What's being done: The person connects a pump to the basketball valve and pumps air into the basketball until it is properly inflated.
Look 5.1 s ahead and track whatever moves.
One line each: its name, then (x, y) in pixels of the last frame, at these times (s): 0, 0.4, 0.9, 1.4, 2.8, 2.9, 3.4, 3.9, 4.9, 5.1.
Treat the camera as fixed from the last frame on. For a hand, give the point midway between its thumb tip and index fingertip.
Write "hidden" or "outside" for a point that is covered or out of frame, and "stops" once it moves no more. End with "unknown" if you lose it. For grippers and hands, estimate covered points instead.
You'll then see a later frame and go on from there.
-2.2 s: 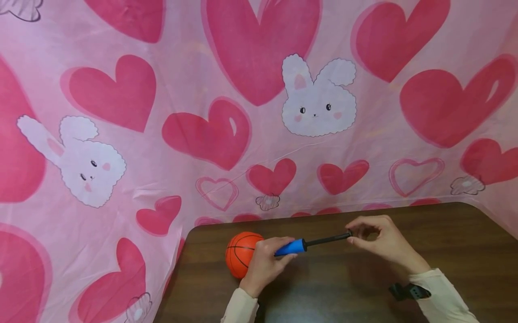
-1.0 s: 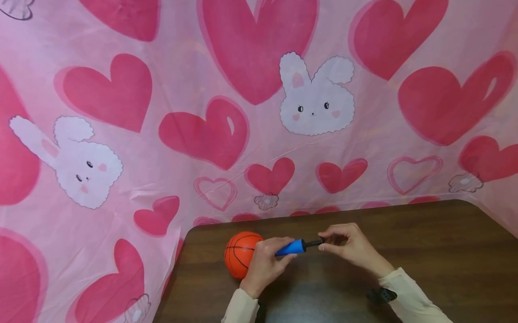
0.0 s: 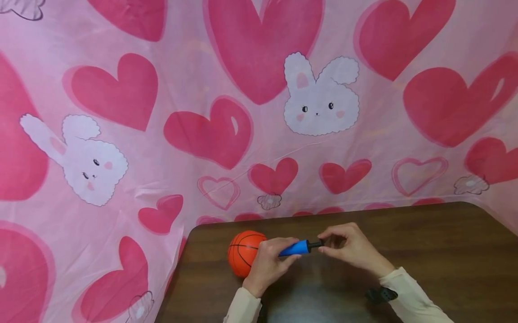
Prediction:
right hand: (319, 247) (339, 244) (351, 241) (350, 241) (317, 246) (321, 245) (348, 239) (347, 238) (312, 246) (312, 246)

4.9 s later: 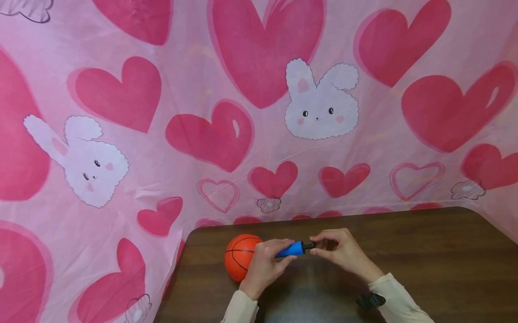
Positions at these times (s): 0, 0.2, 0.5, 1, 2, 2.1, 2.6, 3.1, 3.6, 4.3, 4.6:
right hand: (311, 249) (312, 249) (314, 249) (339, 239) (334, 239) (325, 242) (313, 248) (313, 249) (324, 248) (347, 239) (339, 237)

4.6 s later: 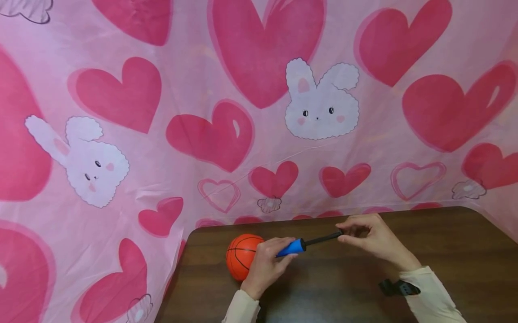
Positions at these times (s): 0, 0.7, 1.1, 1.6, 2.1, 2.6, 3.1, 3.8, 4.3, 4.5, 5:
right hand: (339, 237) (311, 248) (312, 250) (329, 242) (343, 236) (330, 238) (309, 248) (312, 250) (339, 237) (343, 236) (336, 235)

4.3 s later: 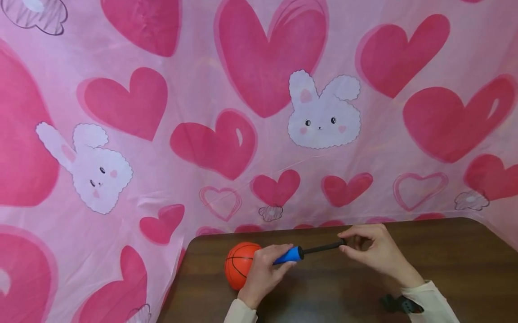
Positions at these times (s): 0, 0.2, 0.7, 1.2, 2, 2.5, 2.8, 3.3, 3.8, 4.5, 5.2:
right hand: (342, 246) (345, 245) (339, 244) (309, 257) (312, 258) (335, 247) (345, 244) (326, 249) (310, 256) (311, 259) (341, 245)

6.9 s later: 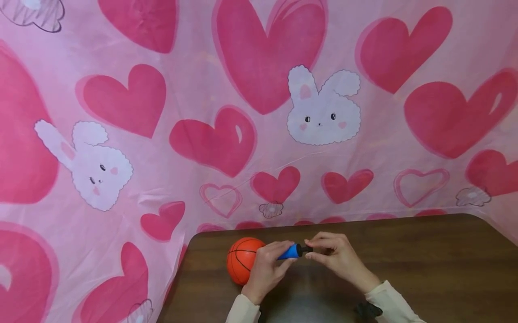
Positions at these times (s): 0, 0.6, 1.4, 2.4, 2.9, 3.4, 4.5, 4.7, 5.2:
right hand: (306, 252) (306, 252) (337, 241) (312, 248) (307, 252) (309, 253) (339, 240) (338, 239) (317, 246)

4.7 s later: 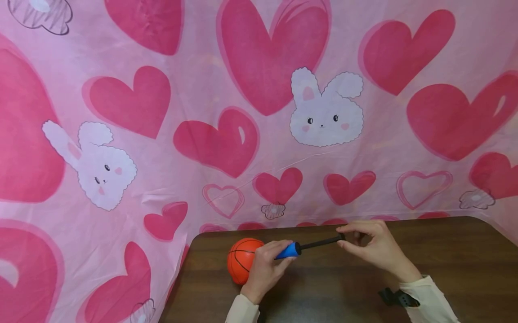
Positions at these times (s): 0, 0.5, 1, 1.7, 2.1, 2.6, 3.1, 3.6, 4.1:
right hand: (340, 240) (319, 247) (307, 254) (309, 256) (325, 249) (342, 243) (334, 245) (309, 254) (311, 258)

